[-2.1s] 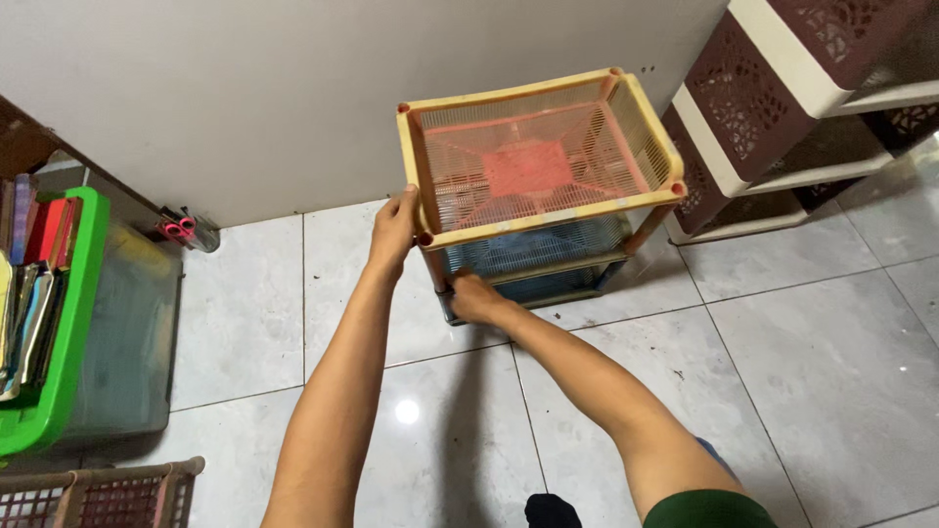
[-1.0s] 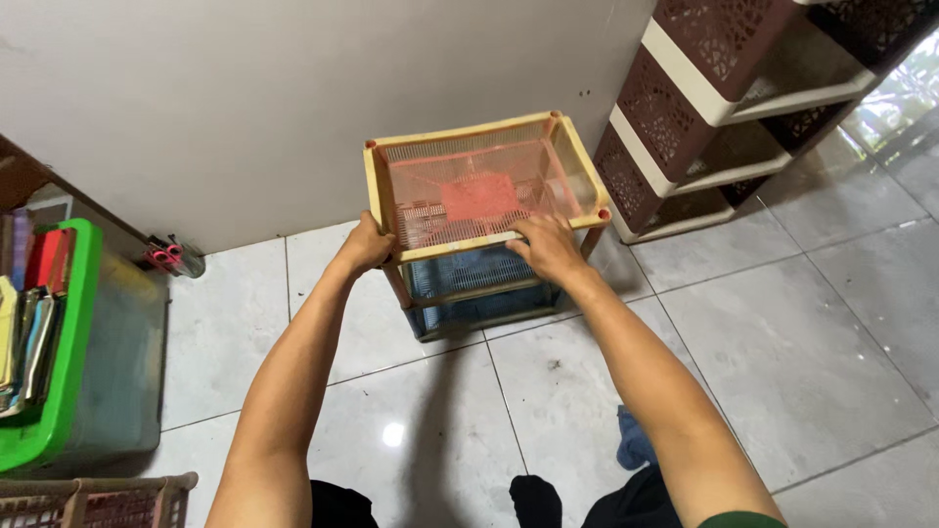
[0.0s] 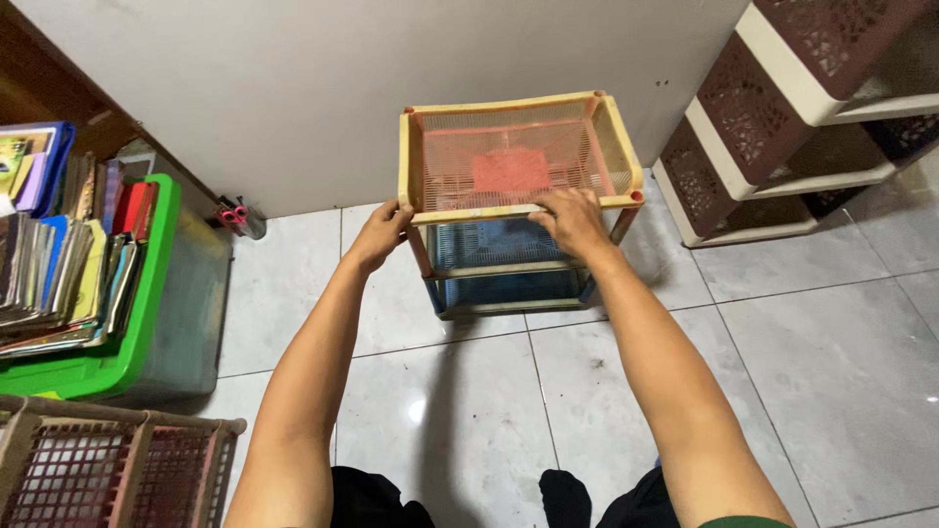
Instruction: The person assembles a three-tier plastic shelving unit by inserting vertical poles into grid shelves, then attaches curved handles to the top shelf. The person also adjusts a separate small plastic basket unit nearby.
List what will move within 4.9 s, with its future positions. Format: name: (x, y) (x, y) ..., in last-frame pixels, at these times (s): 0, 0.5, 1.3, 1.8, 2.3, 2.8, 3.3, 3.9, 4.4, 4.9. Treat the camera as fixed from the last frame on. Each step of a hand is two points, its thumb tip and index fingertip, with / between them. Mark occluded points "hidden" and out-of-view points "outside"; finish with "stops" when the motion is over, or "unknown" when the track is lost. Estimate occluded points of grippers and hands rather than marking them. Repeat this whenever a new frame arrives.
small three-tier plastic basket rack: (515, 199) (517, 203) (520, 203) (519, 203) (503, 207) (489, 210) (475, 199) (478, 189) (481, 189) (487, 196)
left hand: (413, 201)/(422, 201) (414, 223)/(424, 230) (428, 247)/(420, 225) (429, 248)/(421, 229) (401, 228)/(396, 208) (379, 212)/(371, 198) (363, 211)/(343, 193) (489, 212)/(493, 197) (482, 207)/(493, 192) (497, 196)/(502, 182)
right hand: (530, 218)/(534, 205) (517, 236)/(518, 217) (426, 241)/(422, 224) (429, 244)/(423, 223) (512, 199)/(509, 184) (591, 195)/(606, 186) (586, 197)/(566, 193) (585, 228)/(584, 215) (585, 220)/(582, 206) (597, 207)/(589, 201)

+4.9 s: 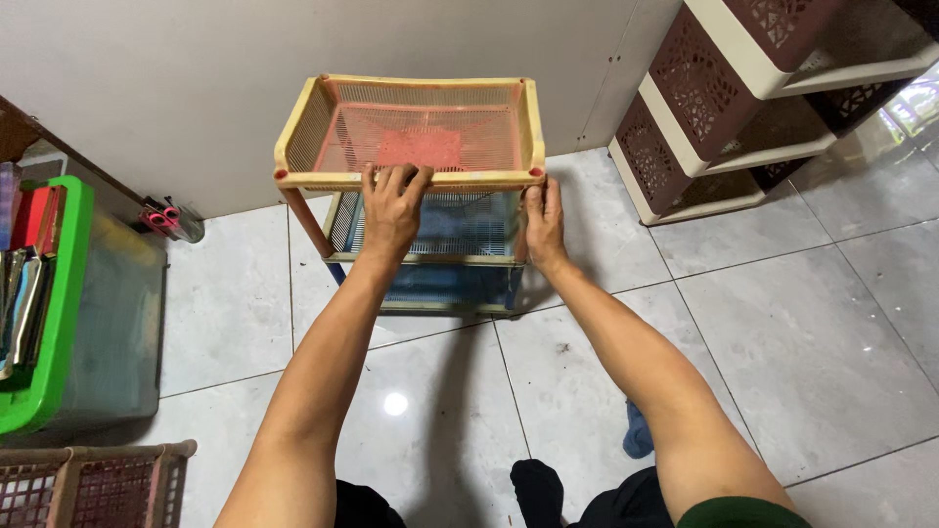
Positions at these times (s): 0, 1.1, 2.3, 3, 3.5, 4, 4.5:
small three-tier plastic basket rack: (417, 185) (425, 193) (428, 193) (439, 195) (447, 197) (461, 201) (471, 211)
left hand: (425, 184)/(429, 169) (293, 179)/(276, 171) (284, 202)/(308, 202) (298, 208)/(328, 214) (328, 223)/(350, 234) (378, 271)/(393, 264) (439, 299)/(446, 310)
right hand: (532, 189)/(526, 183) (546, 175)/(536, 177) (558, 164)/(546, 162) (570, 158)/(558, 151) (588, 164)/(575, 158) (597, 165)/(592, 159) (423, 207)/(429, 190)

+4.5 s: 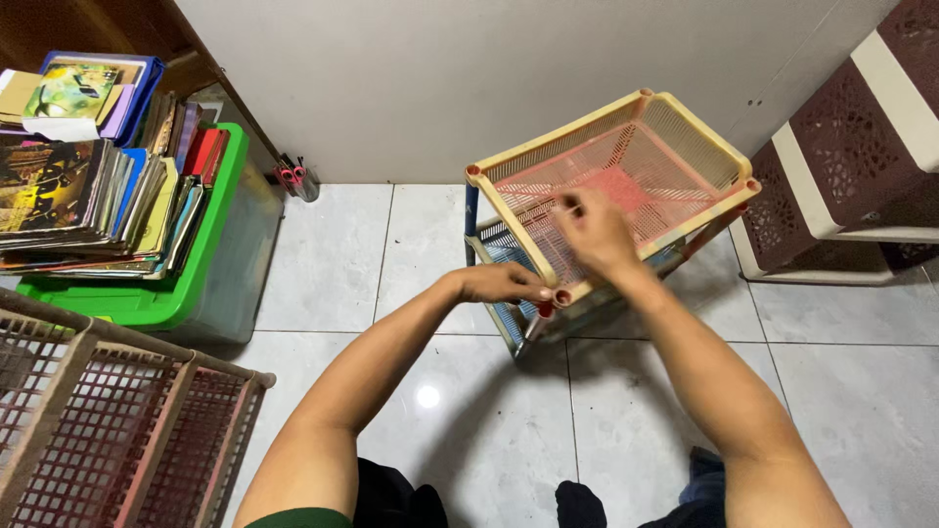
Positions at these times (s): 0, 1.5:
left hand: (550, 299)/(548, 311) (529, 251)/(530, 234)
right hand: (557, 206)/(564, 191) (550, 255)/(552, 235)

